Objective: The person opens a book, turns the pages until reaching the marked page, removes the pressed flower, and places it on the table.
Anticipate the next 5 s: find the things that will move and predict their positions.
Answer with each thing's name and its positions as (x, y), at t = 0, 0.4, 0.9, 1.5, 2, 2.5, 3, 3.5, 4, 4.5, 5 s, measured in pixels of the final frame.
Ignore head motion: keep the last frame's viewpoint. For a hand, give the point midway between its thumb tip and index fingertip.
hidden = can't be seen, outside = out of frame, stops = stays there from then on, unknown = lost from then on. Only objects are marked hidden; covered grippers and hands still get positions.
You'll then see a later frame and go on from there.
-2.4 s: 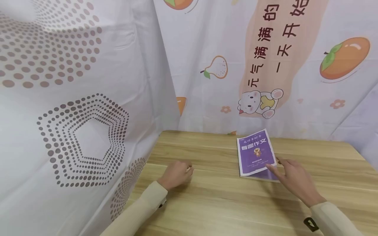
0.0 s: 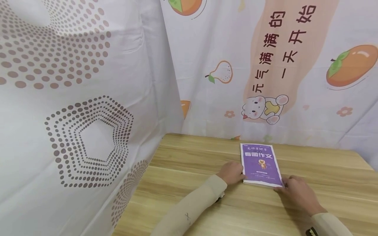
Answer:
purple paperback book: (260, 165) (260, 164) (259, 166) (245, 172) (231, 177) (229, 177) (230, 178) (229, 177) (230, 177) (230, 178) (227, 178)
left hand: (243, 180) (244, 181) (241, 184) (226, 190) (210, 197) (213, 195) (217, 199) (216, 197) (221, 197) (223, 197) (213, 173)
right hand: (280, 191) (280, 192) (277, 194) (265, 202) (250, 208) (247, 210) (249, 209) (248, 210) (249, 207) (246, 194) (237, 198)

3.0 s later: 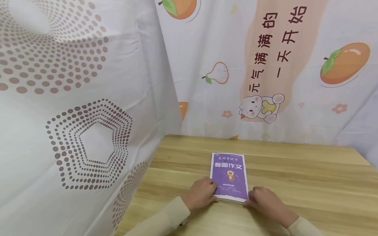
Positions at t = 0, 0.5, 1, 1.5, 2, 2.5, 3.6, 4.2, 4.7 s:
purple paperback book: (229, 177) (228, 176) (229, 176) (229, 177) (225, 177) (220, 176) (217, 176) stops
left hand: (217, 197) (216, 196) (221, 196) (222, 196) (212, 172) (210, 187) (218, 199) (213, 176) (206, 176)
right hand: (248, 207) (247, 207) (248, 204) (245, 192) (236, 196) (239, 202) (241, 197) (242, 185) (242, 204)

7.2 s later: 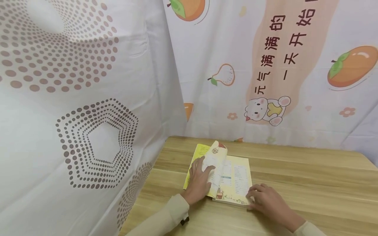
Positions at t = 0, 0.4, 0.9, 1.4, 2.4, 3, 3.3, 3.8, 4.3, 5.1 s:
left hand: (211, 177) (213, 191) (215, 188) (217, 189) (217, 181) (216, 182) (219, 191) (219, 195) (222, 197) (212, 179)
right hand: (247, 207) (247, 207) (246, 207) (250, 201) (253, 197) (250, 206) (251, 201) (252, 202) (253, 195) (248, 207)

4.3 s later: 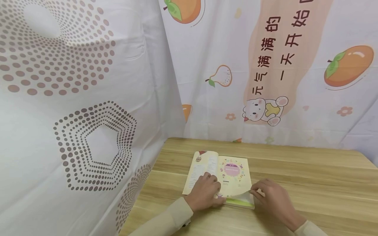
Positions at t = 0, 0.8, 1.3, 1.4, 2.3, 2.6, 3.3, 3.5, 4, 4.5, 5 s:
left hand: (221, 198) (211, 180) (212, 187) (213, 187) (220, 199) (219, 193) (208, 174) (209, 176) (208, 186) (213, 187) (218, 191)
right hand: (251, 195) (247, 208) (249, 205) (250, 205) (251, 202) (252, 196) (249, 209) (250, 209) (251, 207) stops

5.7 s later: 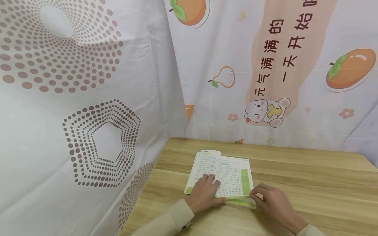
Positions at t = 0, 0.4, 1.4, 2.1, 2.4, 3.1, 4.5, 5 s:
left hand: (222, 195) (221, 193) (215, 189) (217, 189) (216, 189) (222, 196) (213, 174) (214, 184)
right hand: (251, 199) (252, 194) (252, 209) (251, 209) (253, 206) (253, 203) (249, 206) (253, 205)

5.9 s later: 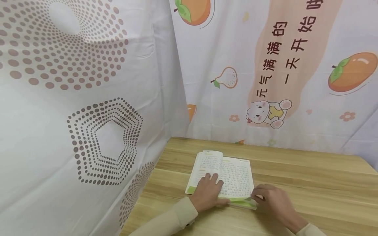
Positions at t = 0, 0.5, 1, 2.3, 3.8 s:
left hand: (224, 197) (220, 189) (214, 175) (223, 198) (213, 183)
right hand: (253, 201) (251, 191) (249, 208) (253, 205) (251, 209)

